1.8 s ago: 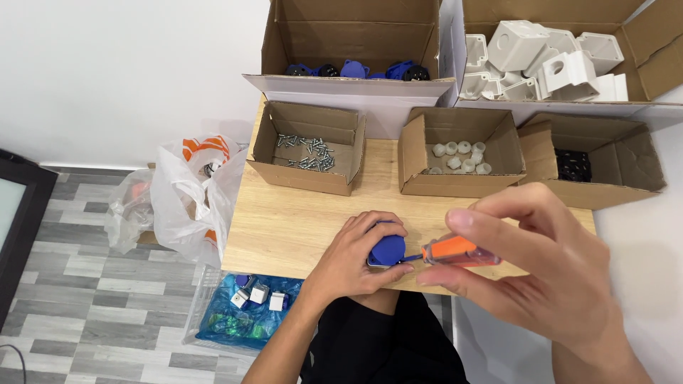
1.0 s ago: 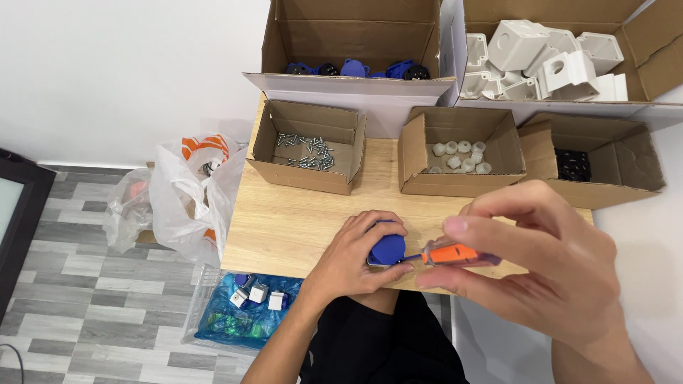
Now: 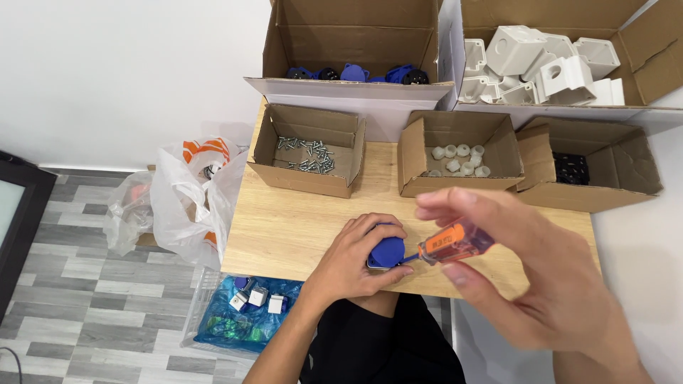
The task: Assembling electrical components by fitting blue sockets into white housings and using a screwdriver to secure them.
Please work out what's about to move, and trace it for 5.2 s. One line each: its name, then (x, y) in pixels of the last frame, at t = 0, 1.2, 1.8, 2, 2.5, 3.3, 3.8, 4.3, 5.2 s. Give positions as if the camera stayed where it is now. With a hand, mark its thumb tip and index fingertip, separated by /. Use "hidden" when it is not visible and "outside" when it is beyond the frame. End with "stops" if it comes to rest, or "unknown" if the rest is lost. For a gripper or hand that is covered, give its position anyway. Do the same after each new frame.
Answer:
orange-handled screwdriver: (444, 246) (449, 251) (453, 263) (452, 253) (447, 257) (443, 252) (456, 257) (502, 261) (499, 283)
left hand: (411, 270)/(405, 236) (411, 275)/(405, 236) (410, 275)/(405, 236) (410, 275)/(405, 236) (411, 275)/(405, 235) (410, 275)/(406, 236) (417, 273)/(401, 235) (419, 273)/(401, 235) (334, 157)/(327, 146)
right hand: (452, 268)/(459, 199) (442, 270)/(469, 209) (466, 283)/(452, 218) (459, 275)/(467, 207) (429, 290)/(454, 218) (431, 270)/(457, 227) (428, 238)/(472, 224) (502, 271)/(531, 249) (507, 321)/(510, 310)

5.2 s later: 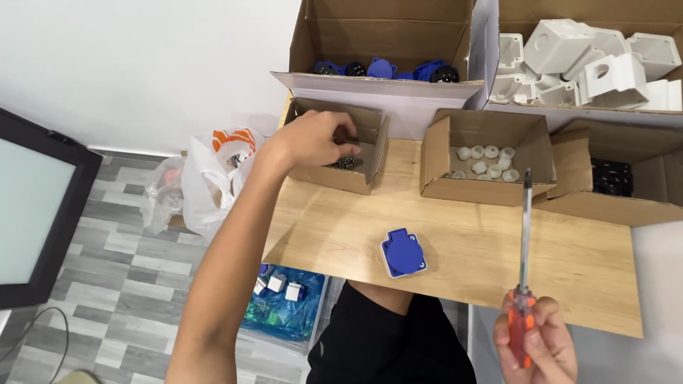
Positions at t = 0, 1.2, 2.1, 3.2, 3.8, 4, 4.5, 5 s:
orange-handled screwdriver: (523, 293) (458, 349) (430, 349) (420, 350) (428, 358) (430, 363) (477, 344) (401, 326)
small silver screw: hidden hidden (371, 266) (355, 278) (357, 295) (353, 309) (380, 339) (379, 342)
left hand: (358, 153)/(352, 141) (364, 200)/(369, 193) (363, 256)/(371, 261) (351, 271)/(355, 273) (355, 286)/(355, 294) (351, 300)/(351, 305) (383, 346)/(380, 340) (402, 357)/(387, 300)
right hand: (529, 334)/(533, 323) outside/(460, 342) (438, 371)/(433, 341) (433, 365)/(421, 348) (433, 364)/(440, 360) (444, 379)/(451, 379) (507, 357)/(555, 321) (381, 352)/(405, 309)

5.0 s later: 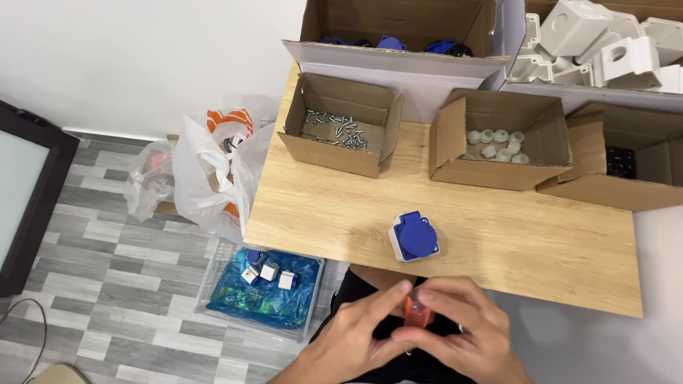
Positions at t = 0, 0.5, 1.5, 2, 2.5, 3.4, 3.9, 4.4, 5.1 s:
orange-handled screwdriver: (417, 308) (337, 293) (398, 203) (436, 213) (435, 188) (466, 211) (477, 207) (461, 202) (448, 197)
blue socket in white housing: (414, 237) (414, 237) (423, 225) stops
small silver screw: (395, 325) (406, 328) (453, 239) (459, 240) (467, 242) (488, 247) (502, 250) (484, 248) (477, 254)
left hand: (416, 340)/(404, 283) (354, 317)/(292, 253) (416, 233)/(376, 162) (447, 240)/(441, 184) (470, 216)/(421, 164) (486, 223)/(481, 211) (462, 183)/(489, 181) (481, 187)/(460, 163) (489, 206)/(468, 131)
right hand: (396, 336)/(424, 291) (422, 272)/(435, 213) (411, 251)/(433, 197) (415, 247)/(432, 199) (411, 252)/(432, 201) stops

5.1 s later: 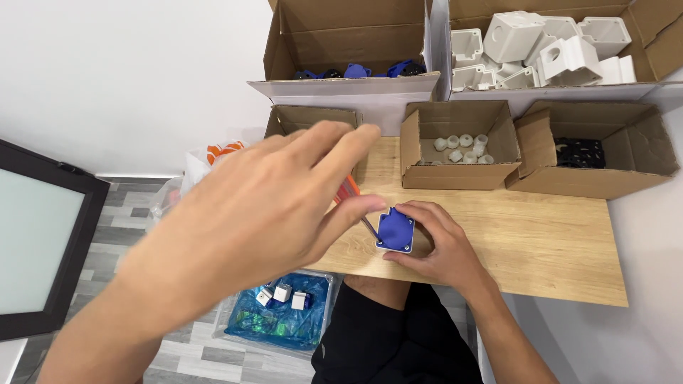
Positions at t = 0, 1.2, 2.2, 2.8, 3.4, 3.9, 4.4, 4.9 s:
orange-handled screwdriver: (351, 197) hidden (367, 228) (363, 217) (364, 221) (364, 224) (364, 236) (365, 223)
left hand: (382, 201)/(365, 142) (414, 208)/(368, 180) (409, 196)/(372, 152) (320, 204)/(378, 219) (393, 195)/(366, 183) (329, 220)/(394, 218) (403, 198)/(360, 167) (328, 207)/(375, 222)

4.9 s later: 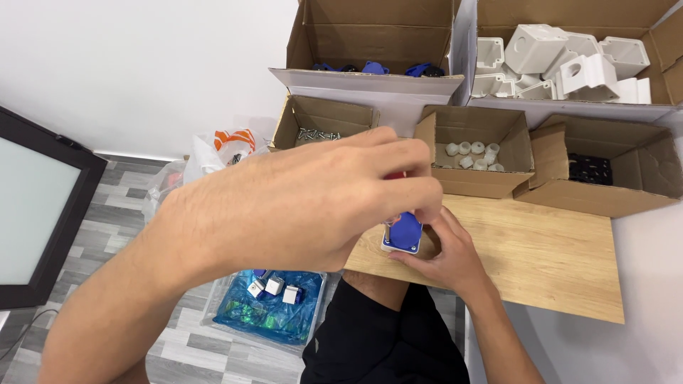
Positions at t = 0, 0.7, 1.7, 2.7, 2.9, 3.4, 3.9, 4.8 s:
orange-handled screwdriver: (392, 217) (398, 212) (410, 196) (407, 191) (401, 179) (388, 217) (328, 221) (276, 87)
blue socket in white housing: (402, 231) (403, 234) (402, 230) (403, 230) (401, 231) (403, 218) (399, 232) (402, 242)
left hand: (354, 198)/(403, 216) (402, 200)/(390, 196) (410, 194)/(437, 163) (407, 199)/(442, 161) (406, 197)/(437, 149) (390, 233)/(417, 211) (323, 219)/(325, 235) (289, 99)/(256, 64)
right hand: (390, 255)/(409, 207) (390, 257)/(406, 208) (391, 253)/(405, 205) (393, 250)/(406, 199) (394, 252)/(406, 208) (403, 257)/(402, 214) (395, 261)/(393, 216) (398, 264)/(396, 222)

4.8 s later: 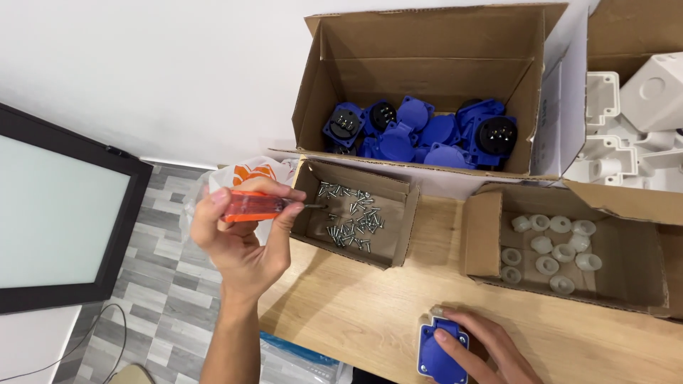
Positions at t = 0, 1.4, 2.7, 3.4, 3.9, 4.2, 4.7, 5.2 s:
orange-handled screwdriver: (269, 206) outside (341, 382) (339, 379) (349, 367) (340, 374) (240, 378) outside
blue socket in white housing: (443, 351) (441, 358) (443, 364) (443, 364) (443, 364) (443, 364) (442, 364) (447, 369)
small silver screw: hidden (386, 358) outside outside outside outside (410, 381) outside
left hand: (292, 204)/(231, 199) (239, 368)/outside (341, 369)/(234, 346) (336, 366)/(234, 343) (349, 360)/(249, 329) (334, 366)/(235, 340) (248, 360)/outside outside
right hand: (437, 378)/(436, 317) outside/(442, 329) (473, 378)/(490, 377) (472, 378)/(489, 381) (479, 382)/outside outside (436, 383)/(445, 351) outside/(443, 356)

